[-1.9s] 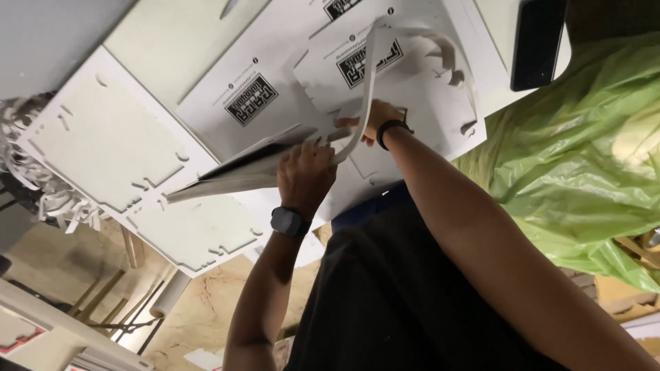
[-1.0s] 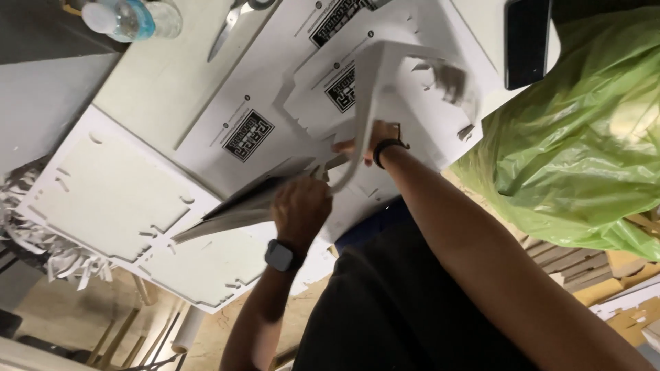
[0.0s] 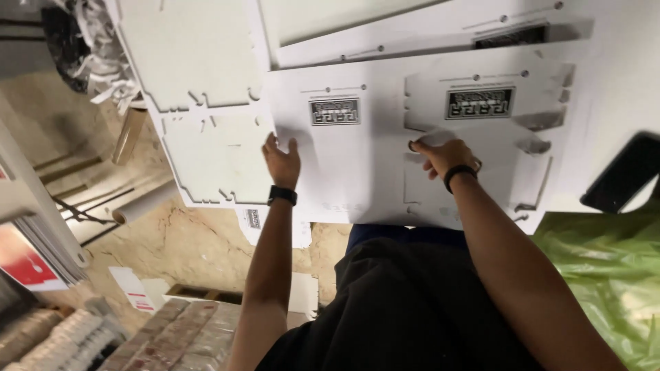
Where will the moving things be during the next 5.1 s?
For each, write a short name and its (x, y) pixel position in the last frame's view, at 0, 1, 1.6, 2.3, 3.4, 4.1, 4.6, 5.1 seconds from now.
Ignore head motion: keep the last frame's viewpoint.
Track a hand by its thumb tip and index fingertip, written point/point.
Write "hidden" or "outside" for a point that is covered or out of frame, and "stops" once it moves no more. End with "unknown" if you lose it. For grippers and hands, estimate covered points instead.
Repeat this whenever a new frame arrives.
stack of large white die-cut printed sheets: (402, 142) (410, 152) (401, 152) (413, 166) (399, 167) (405, 136) (408, 149) (410, 141)
left hand: (292, 141)/(272, 133) (340, 210)/(323, 228) (294, 177)/(292, 178) (361, 229)/(348, 237) (285, 186)/(278, 176) (334, 206)/(341, 211) (367, 210)/(369, 213) (377, 202)/(375, 202)
right hand: (411, 144)/(423, 168) (413, 144)/(427, 167) (408, 169)/(419, 184) (406, 168)/(422, 186) (423, 178)/(427, 192) (407, 184)/(416, 202) (408, 201)/(426, 212) (417, 187)/(430, 200)

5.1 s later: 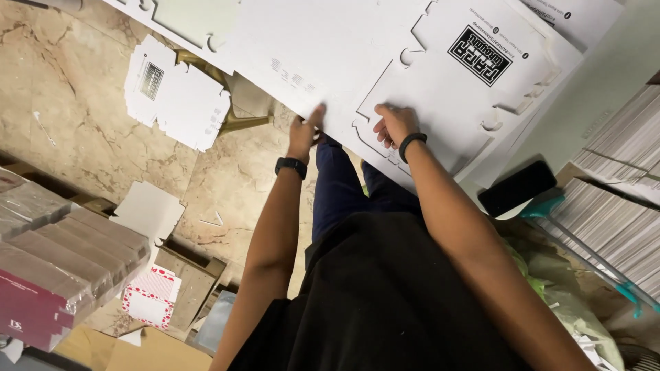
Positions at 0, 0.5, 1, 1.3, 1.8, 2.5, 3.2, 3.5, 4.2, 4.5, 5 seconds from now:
stack of large white die-cut printed sheets: (394, 60) (402, 59) (404, 58) (389, 57) (374, 38) (391, 36) (393, 30) (398, 30) stops
bunch of white box blanks with black logo: (449, 93) (451, 87) (455, 85) (449, 89) (441, 88) (442, 100) (632, 291) outside (331, 109) (262, 200) (205, 270)
left hand: (328, 105)/(319, 114) (370, 133)/(354, 135) (369, 131)/(350, 133) (368, 151)/(355, 153) (407, 192)/(426, 171) (424, 177)/(454, 151) (429, 188)/(449, 162) (508, 191)/(490, 201) (282, 216)/(277, 234) (220, 270)/(203, 250) (184, 330)/(175, 315)
right hand: (374, 109)/(376, 130) (358, 127)/(373, 149) (365, 125)/(378, 139) (453, 159)/(451, 171) (433, 191)/(444, 199) (434, 165)/(424, 164) (639, 324)/(622, 366) outside (577, 209)/(640, 180) (341, 194)/(352, 175) (245, 255)/(253, 248)

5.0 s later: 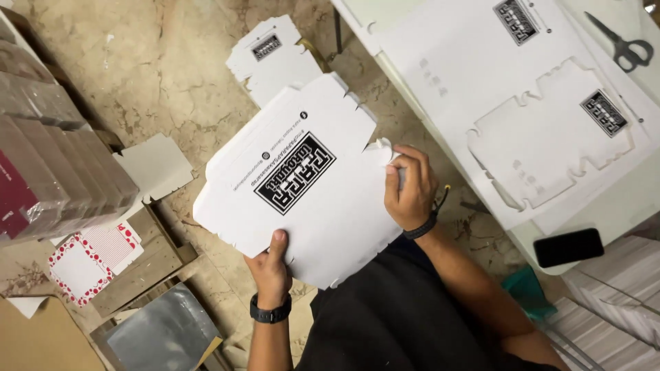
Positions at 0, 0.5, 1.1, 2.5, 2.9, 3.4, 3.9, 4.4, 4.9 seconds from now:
stack of large white die-cut printed sheets: (510, 88) (510, 88) (510, 88) (510, 88) (510, 88) (510, 88) (513, 92) (520, 94) (545, 87)
bunch of white box blanks with black logo: (307, 185) (209, 231) (255, 157) (273, 58) stops
left hand: (275, 226)/(259, 214) (184, 290)/(160, 279) (188, 181)/(188, 165) (266, 147)/(262, 154) (287, 195)/(287, 198) (321, 174)/(318, 173) (440, 145)/(426, 145) (444, 156)/(433, 156) (450, 127)/(455, 128)
right hand: (397, 163)/(397, 165) (403, 165)/(407, 167) (301, 158)/(302, 132) (335, 115)/(343, 119) (391, 180)/(393, 183) (538, 229)/(546, 225) (554, 182)/(579, 163) (571, 177)/(594, 158) (563, 170)/(602, 150)

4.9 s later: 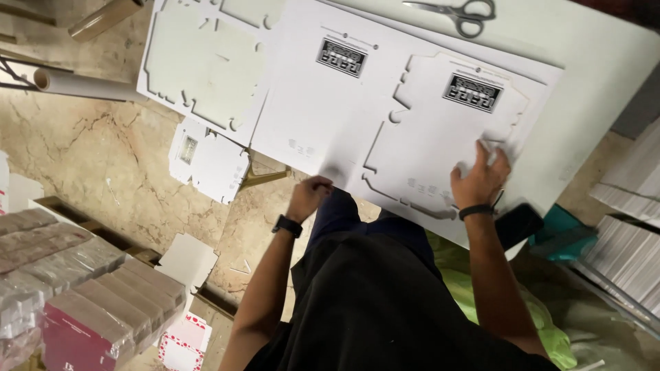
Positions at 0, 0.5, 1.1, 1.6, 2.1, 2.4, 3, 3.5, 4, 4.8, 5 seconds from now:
stack of large white die-cut printed sheets: (387, 116) (377, 108) (361, 110) (362, 100) (379, 104) (368, 97) (376, 109) (367, 87) (365, 88) (365, 102) (372, 108)
left hand: (325, 191)/(334, 185) (89, 224)/(178, 212) (85, 162)/(128, 162) (271, 63)/(270, 50) (301, 35)/(299, 35) (294, 6)/(291, 9) (300, 32)/(297, 28) (299, 28)/(289, 35) (291, 52)/(282, 52) (279, 105)/(273, 102) (280, 107)/(271, 106)
right hand: (458, 169)/(478, 141) (383, 150)/(390, 135) (363, 147)/(368, 133) (363, 154)/(379, 141) (353, 153)/(374, 140) (358, 153)/(374, 141) (301, 49)/(302, 65) (302, 37)/(300, 61) (299, 27)/(299, 56) (256, 110)/(267, 126) (265, 113)/(270, 126)

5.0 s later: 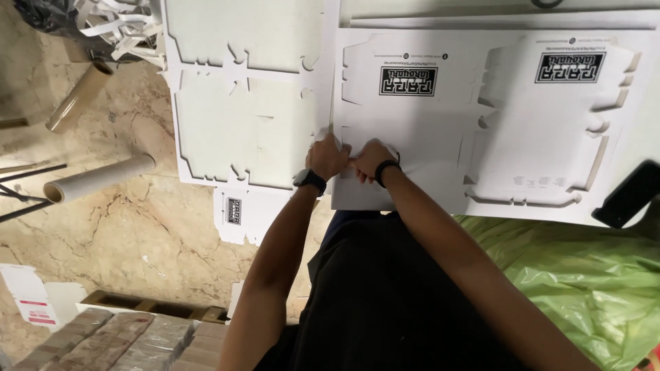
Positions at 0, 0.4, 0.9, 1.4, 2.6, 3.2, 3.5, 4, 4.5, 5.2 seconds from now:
left hand: (347, 147)/(334, 148) (348, 149)/(333, 147) (346, 197)/(321, 204) (384, 187)/(377, 196) (370, 185)/(361, 196) (395, 189)/(385, 198) (407, 187)/(398, 201) (409, 191)/(398, 205) (412, 188)/(393, 204) (417, 196)/(402, 203)
right hand: (345, 163)/(356, 175) (352, 158)/(356, 173) (344, 162)/(355, 175) (422, 154)/(429, 151) (379, 193)/(375, 136) (396, 186)/(382, 142) (421, 193)/(390, 148) (426, 180)/(390, 148) (418, 189)/(389, 147) (424, 177)/(386, 142)

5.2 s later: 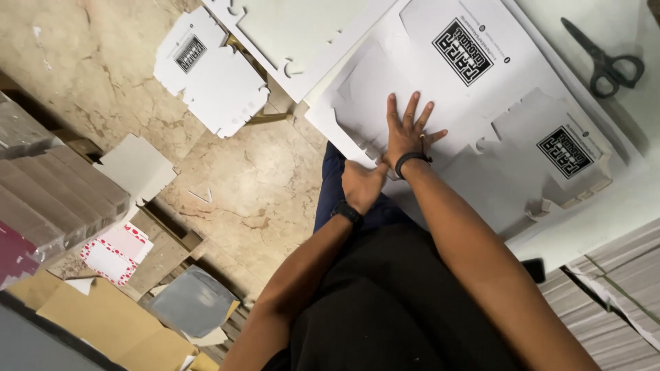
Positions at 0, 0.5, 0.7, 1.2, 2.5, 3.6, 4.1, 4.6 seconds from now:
stack of large white die-cut printed sheets: (472, 142) (472, 142) (473, 138) (474, 136) (474, 138) (471, 138) (465, 70) (461, 56)
left hand: (384, 161)/(364, 162) (373, 154)/(348, 154) (323, 123)/(299, 110) (340, 96)/(329, 80) (351, 87)/(337, 93) (347, 122)/(323, 127) (329, 75)/(305, 72) (339, 107)/(313, 103)
right hand: (395, 156)/(393, 99) (384, 160)/(393, 99) (385, 164)/(393, 100) (380, 148)/(402, 107) (344, 97)/(347, 108) (331, 109)/(346, 139) (335, 111)/(360, 131) unknown

